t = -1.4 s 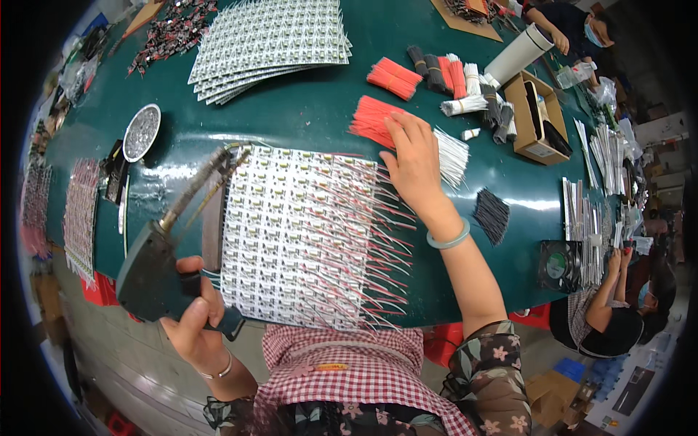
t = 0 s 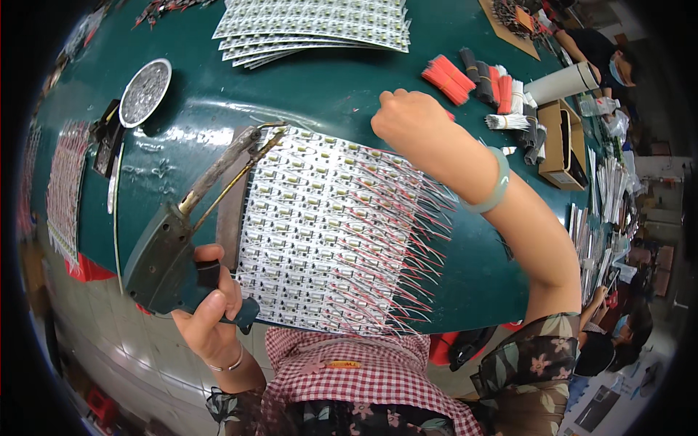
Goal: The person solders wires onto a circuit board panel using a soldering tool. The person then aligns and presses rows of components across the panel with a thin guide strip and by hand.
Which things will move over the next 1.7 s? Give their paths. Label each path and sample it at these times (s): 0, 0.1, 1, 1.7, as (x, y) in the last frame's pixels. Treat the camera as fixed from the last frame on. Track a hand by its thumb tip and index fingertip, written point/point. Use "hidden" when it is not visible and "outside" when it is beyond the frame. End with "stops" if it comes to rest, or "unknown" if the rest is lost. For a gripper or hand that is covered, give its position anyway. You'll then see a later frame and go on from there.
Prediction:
dark green soldering gun: (174, 249) (171, 255) (240, 221) (247, 218)
left hand: (214, 293)/(191, 241) (213, 302)/(194, 248) (273, 268)/(246, 224) (281, 265)/(256, 222)
right hand: (405, 134)/(400, 132) (402, 140)/(392, 137) (367, 161)/(353, 145) (366, 172)/(347, 150)

